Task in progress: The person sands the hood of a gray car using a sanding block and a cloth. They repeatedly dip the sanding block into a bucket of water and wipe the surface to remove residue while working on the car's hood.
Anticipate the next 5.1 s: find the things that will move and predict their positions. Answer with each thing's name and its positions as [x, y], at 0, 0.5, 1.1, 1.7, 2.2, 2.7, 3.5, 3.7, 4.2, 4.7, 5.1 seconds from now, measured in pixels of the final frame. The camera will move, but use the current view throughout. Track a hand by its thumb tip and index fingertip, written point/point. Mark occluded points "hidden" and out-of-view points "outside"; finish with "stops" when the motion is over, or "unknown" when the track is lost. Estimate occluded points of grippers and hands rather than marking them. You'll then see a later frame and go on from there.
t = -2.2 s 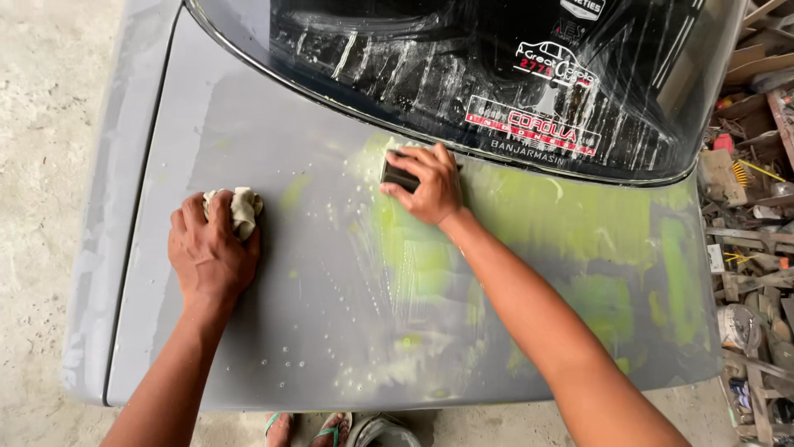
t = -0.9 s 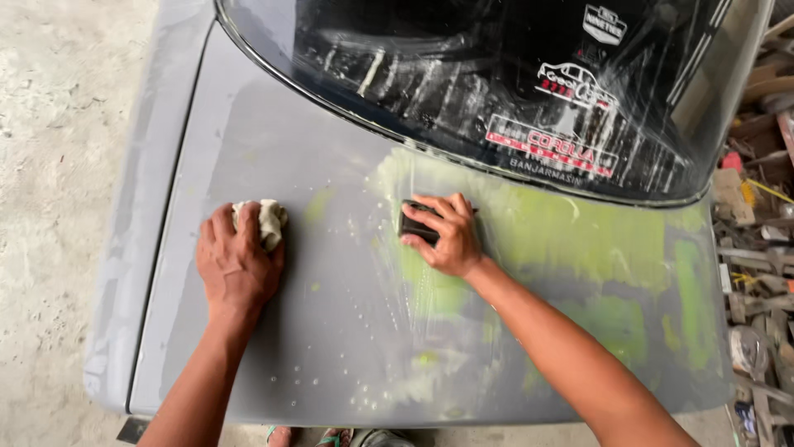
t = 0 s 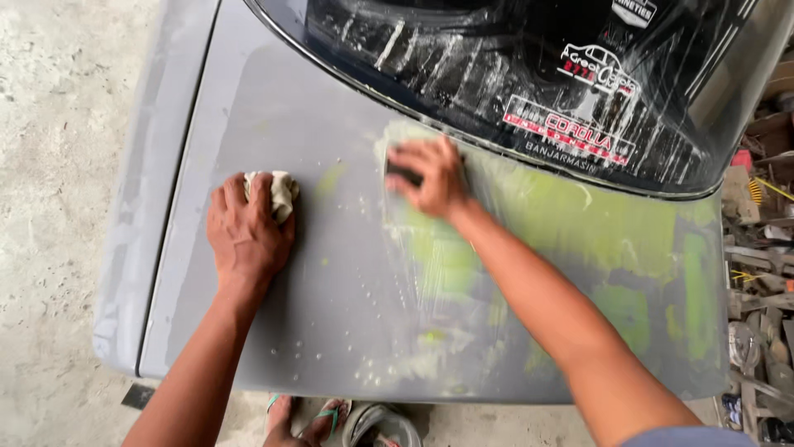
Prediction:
black sanding block: [406, 170] [412, 166] [433, 208] [565, 233] [583, 252] stops
left hand: [288, 213]/[267, 189] [288, 218]/[264, 189] [293, 214]/[267, 190] [424, 236]/[398, 176] [558, 321]/[554, 260] [503, 251]/[481, 195] [499, 304]/[515, 247] [469, 301]/[485, 243] [378, 308]/[391, 237] [487, 230]/[468, 173] [484, 283]/[463, 221]
right hand: [386, 188]/[389, 167] [394, 184]/[399, 160] [414, 226]/[417, 203] [547, 241]/[565, 224] [566, 259]/[589, 243] stops

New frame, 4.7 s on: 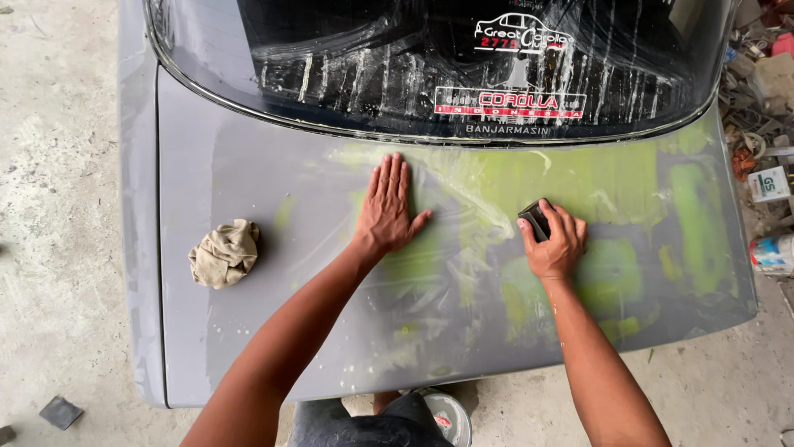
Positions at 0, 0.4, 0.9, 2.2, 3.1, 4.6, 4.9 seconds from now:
black sanding block: [536, 220] [536, 220] [535, 221] [535, 223] [520, 229] [256, 236] [253, 185]
crumpled beige cloth: [225, 253] [225, 253] [225, 253] [225, 253] [260, 224] [160, 369] [160, 370]
left hand: [434, 222]/[406, 172] [438, 273]/[408, 219] [445, 348]/[423, 289] [377, 271]/[353, 213] [292, 207]/[281, 198] [189, 365]/[173, 362] [189, 364]/[174, 363]
right hand: [521, 228]/[543, 210] [521, 228]/[543, 211] [521, 227]/[543, 210] [521, 228]/[543, 211] [508, 243]/[525, 220] [251, 252]/[251, 231] [247, 202]/[249, 179]

